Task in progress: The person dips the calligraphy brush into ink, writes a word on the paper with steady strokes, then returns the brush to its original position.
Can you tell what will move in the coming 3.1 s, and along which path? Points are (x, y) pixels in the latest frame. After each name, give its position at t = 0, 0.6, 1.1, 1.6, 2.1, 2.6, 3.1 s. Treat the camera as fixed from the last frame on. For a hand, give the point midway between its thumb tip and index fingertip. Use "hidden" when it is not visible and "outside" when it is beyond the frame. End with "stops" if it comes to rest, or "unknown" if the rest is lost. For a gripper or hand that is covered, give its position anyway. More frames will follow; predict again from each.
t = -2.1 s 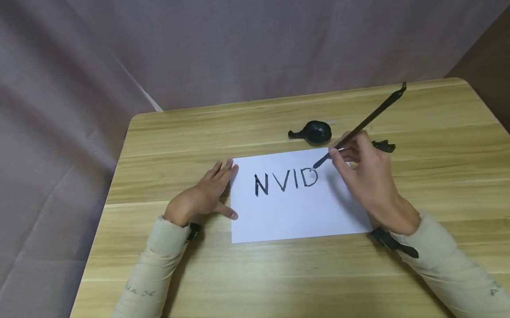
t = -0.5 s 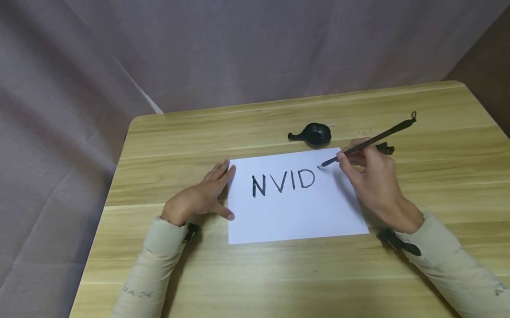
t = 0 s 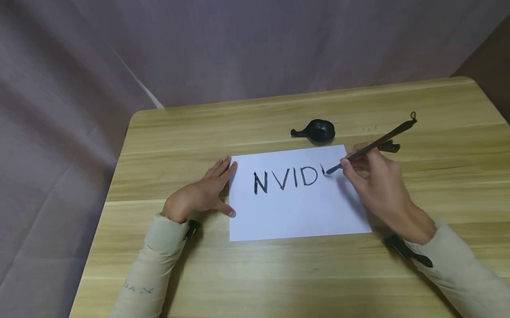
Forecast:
dark calligraphy brush: (370, 147) (363, 153) (363, 146) (378, 139) (382, 146) (378, 151) (370, 167)
right hand: (355, 159) (349, 167) (349, 165) (359, 156) (364, 153) (360, 159) (355, 174)

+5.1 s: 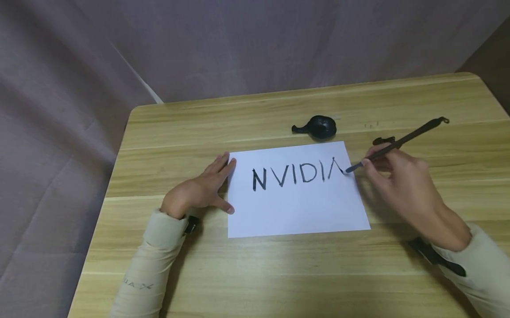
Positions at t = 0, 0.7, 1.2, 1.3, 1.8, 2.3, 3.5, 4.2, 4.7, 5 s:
dark calligraphy brush: (394, 146) (407, 131) (395, 126) (392, 126) (397, 128) (404, 126) (388, 143) (416, 126) (430, 136) (425, 151)
right hand: (372, 158) (379, 149) (371, 146) (370, 146) (376, 147) (378, 139) (370, 156) (391, 144) (402, 141) (404, 147)

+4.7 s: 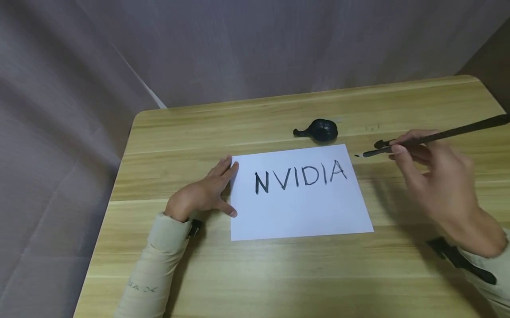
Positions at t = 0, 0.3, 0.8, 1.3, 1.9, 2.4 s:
dark calligraphy brush: (430, 138) (426, 152) (396, 174) (386, 165) (381, 165) (382, 167)
right hand: (402, 143) (405, 148) (405, 161) (401, 157) (396, 164) (400, 159)

